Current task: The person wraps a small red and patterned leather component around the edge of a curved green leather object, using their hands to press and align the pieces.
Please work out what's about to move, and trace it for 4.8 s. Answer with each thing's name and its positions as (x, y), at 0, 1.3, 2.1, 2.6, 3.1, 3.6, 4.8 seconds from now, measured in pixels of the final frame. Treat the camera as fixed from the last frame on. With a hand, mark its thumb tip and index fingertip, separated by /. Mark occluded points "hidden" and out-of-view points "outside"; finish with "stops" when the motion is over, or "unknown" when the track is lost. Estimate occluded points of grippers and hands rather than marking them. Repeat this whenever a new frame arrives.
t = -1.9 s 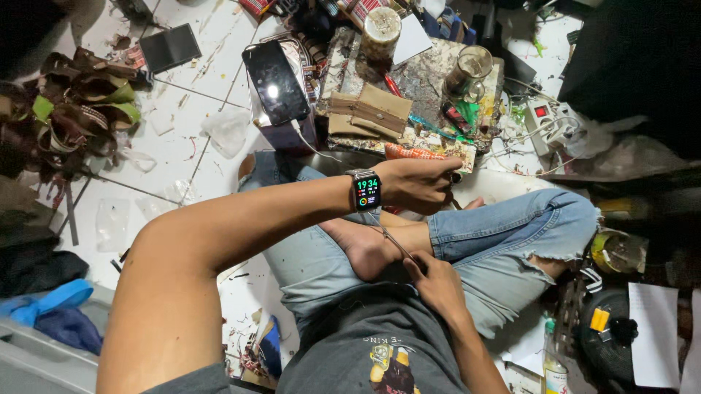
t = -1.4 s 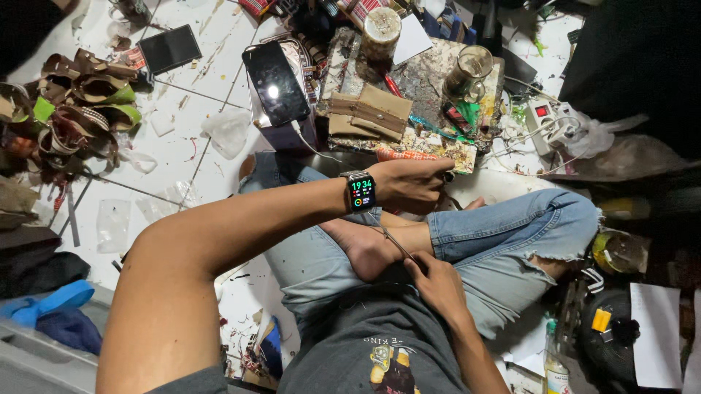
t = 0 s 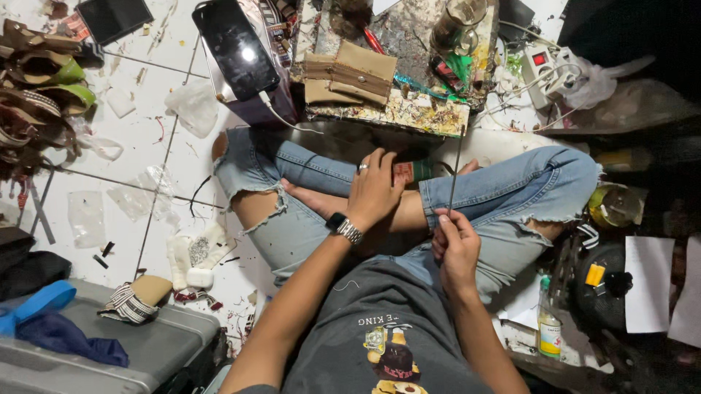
green and orange woven pouch: (410, 172) (400, 203) (363, 171) (371, 164) (386, 153) (392, 212) (380, 190)
red-handled screwdriver: (453, 186) (446, 182) (441, 131) (412, 67) (417, 75) stops
left hand: (400, 181)/(393, 154) (409, 224)/(410, 174) (335, 167)/(338, 164) (347, 164)/(359, 160) (348, 168)/(293, 175) (395, 193)/(398, 171) (384, 173)/(376, 180)
right hand: (444, 218)/(437, 212) (433, 216)/(431, 208) (455, 166)/(451, 149) (426, 116)/(422, 97) (419, 175)/(412, 160) (419, 188)/(418, 178) (399, 223)/(398, 218)

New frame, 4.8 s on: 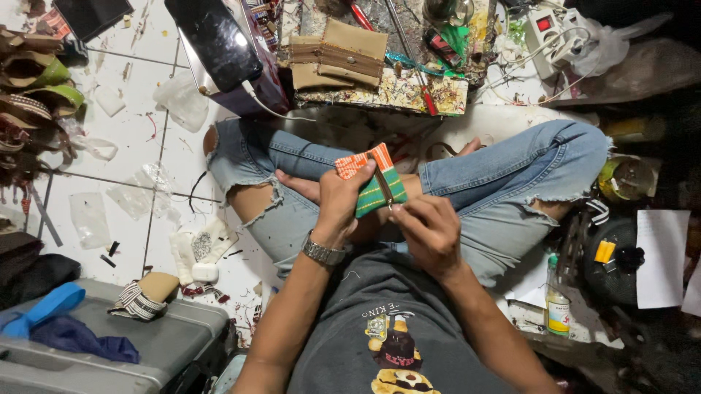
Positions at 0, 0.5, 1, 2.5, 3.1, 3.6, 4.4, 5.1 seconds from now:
green and orange woven pouch: (372, 180) (375, 168) (364, 159) hidden hidden hidden hidden hidden
red-handled screwdriver: (411, 55) (411, 55) (411, 55) (411, 55) (411, 55) (411, 55) (403, 50) (442, 161)
tan zippered pouch: (353, 51) (353, 51) (353, 51) (353, 51) (341, 53) (367, 170) (371, 155) (347, 128)
left hand: (376, 161)/(369, 169) (373, 155)/(369, 153) (347, 141)/(344, 140) (335, 142)/(327, 143) (334, 142)/(327, 145) (322, 139)/(350, 144) (376, 168)/(354, 134) (345, 125)/(343, 107)
right hand: (392, 213)/(391, 208) (397, 180)/(398, 167) (381, 158)/(382, 147) outside (353, 81)/(340, 29) (370, 189)/(360, 142) (418, 108)/(427, 83) (431, 205)/(415, 195)

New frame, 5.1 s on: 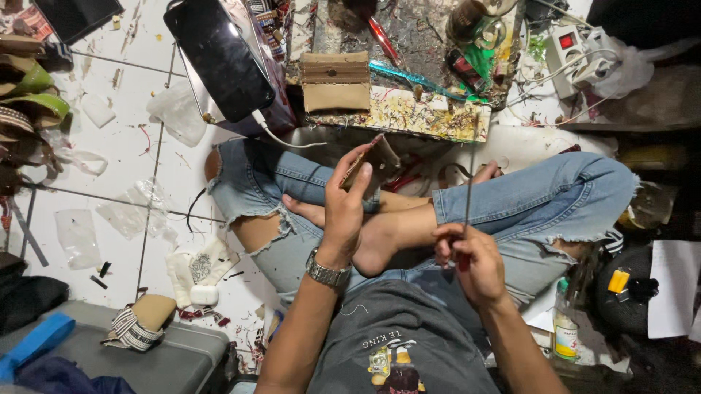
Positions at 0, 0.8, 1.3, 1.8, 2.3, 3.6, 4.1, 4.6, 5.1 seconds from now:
red-handled screwdriver: (469, 199) (484, 196) (455, 202) (411, 275) (406, 261) (403, 255) (410, 263) stops
tan zippered pouch: (368, 162) (434, 221) (381, 177) (364, 167) (376, 171) (382, 183) (388, 189) (387, 188) (375, 176)
left hand: (369, 164)/(367, 143) (400, 220)/(415, 206) (342, 168)/(366, 148) (323, 168)/(369, 129) (342, 172)/(366, 149) (352, 181)/(383, 157) (371, 192)/(394, 171) (371, 192)/(384, 176) (360, 194)/(293, 203)
right hand: (455, 243)/(436, 230) (449, 225)/(454, 234) (458, 230)/(447, 222) (422, 282)/(413, 254) (420, 277)/(405, 251) (415, 277)/(404, 253) (417, 276)/(405, 251) (422, 275)/(409, 249) (423, 277)/(410, 253)

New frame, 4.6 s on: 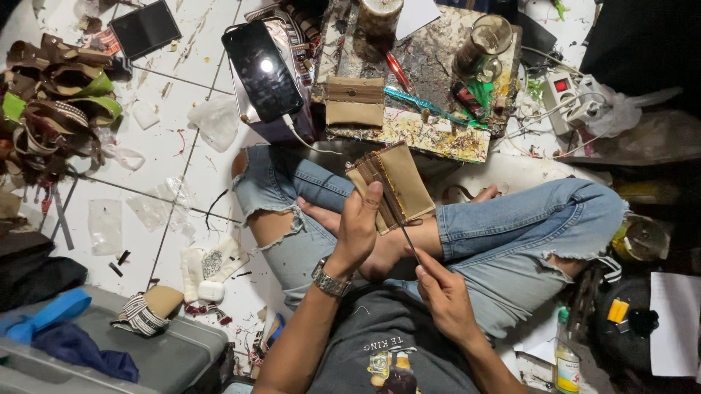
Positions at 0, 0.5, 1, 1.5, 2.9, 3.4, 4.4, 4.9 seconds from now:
red-handled screwdriver: (407, 239) (405, 242) (416, 241) (421, 240) (421, 235) (414, 237) (405, 247) (401, 242)
tan zippered pouch: (391, 186) (382, 182) (393, 189) (394, 187) (387, 187) (369, 187) (380, 195) (364, 178)
left hand: (377, 182)/(389, 173) (367, 193)/(307, 199) (379, 202)/(366, 183) (387, 201)/(372, 181) (357, 186)/(363, 203) (339, 176)/(348, 186) (350, 190)/(356, 186) (336, 199)/(347, 190)
right hand: (419, 271)/(409, 248) (420, 273)/(409, 253) (427, 275)/(417, 255) (429, 271)/(420, 252) (431, 254)/(426, 242) (435, 256)/(427, 242) (414, 266)/(411, 253) (409, 270)/(400, 261)

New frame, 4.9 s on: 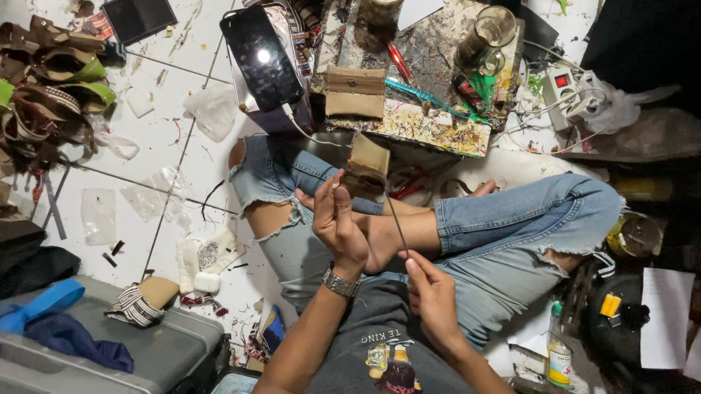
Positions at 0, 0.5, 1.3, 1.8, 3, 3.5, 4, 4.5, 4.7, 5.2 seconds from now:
red-handled screwdriver: (401, 235) (402, 242) (390, 248) (409, 239) (461, 155) stops
tan zippered pouch: (367, 169) (388, 192) (374, 189) (392, 185) (383, 187) (407, 189) (414, 191) (401, 188) (402, 195) (398, 187)
left hand: (338, 189)/(349, 181) (353, 181)/(363, 183) (346, 188)/(349, 173) (359, 180)/(358, 180) (350, 163)/(353, 172) (363, 167)/(367, 168) (397, 186)/(393, 183) (378, 185)/(382, 184) (383, 189)/(390, 186) (386, 199)/(381, 193)
right hand: (409, 263)/(399, 254) (413, 263)/(409, 249) (406, 281)/(392, 273) (427, 267)/(420, 253) (478, 186)/(474, 165) (463, 177)/(473, 156) (412, 208)/(410, 210) (393, 219)/(388, 209) (397, 214)/(394, 207) (392, 214)/(393, 203)

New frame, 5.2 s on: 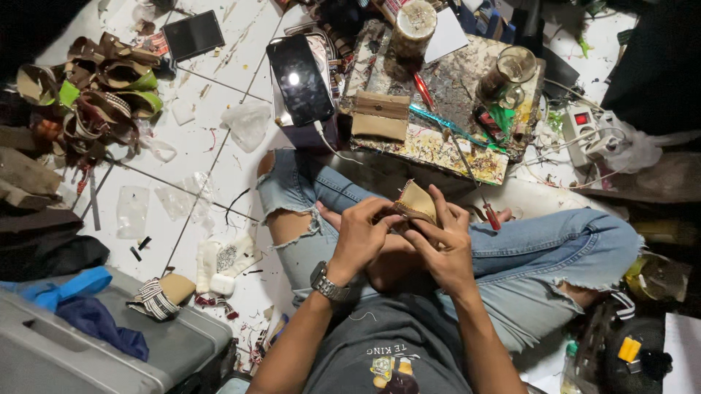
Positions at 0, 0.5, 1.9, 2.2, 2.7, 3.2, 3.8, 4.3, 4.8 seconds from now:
tan zippered pouch: (415, 206) (419, 207) (431, 208) (432, 213) (430, 214) (403, 261) (425, 284) (419, 244) (422, 235)
left hand: (403, 216)/(398, 210) (405, 218)/(401, 211) (436, 224)/(417, 206) (412, 214)/(406, 215) (413, 212)/(402, 217) (407, 234)/(397, 229) (423, 272)/(413, 272) (407, 213)/(398, 231) (410, 231)/(408, 231)
right hand: (407, 231)/(409, 220) (411, 228)/(410, 220) (431, 218)/(441, 211) (448, 216)/(449, 218) (447, 218)/(449, 220) (412, 275)/(407, 258) (424, 266)/(432, 269) (451, 243)/(427, 245) (431, 240)/(427, 232)

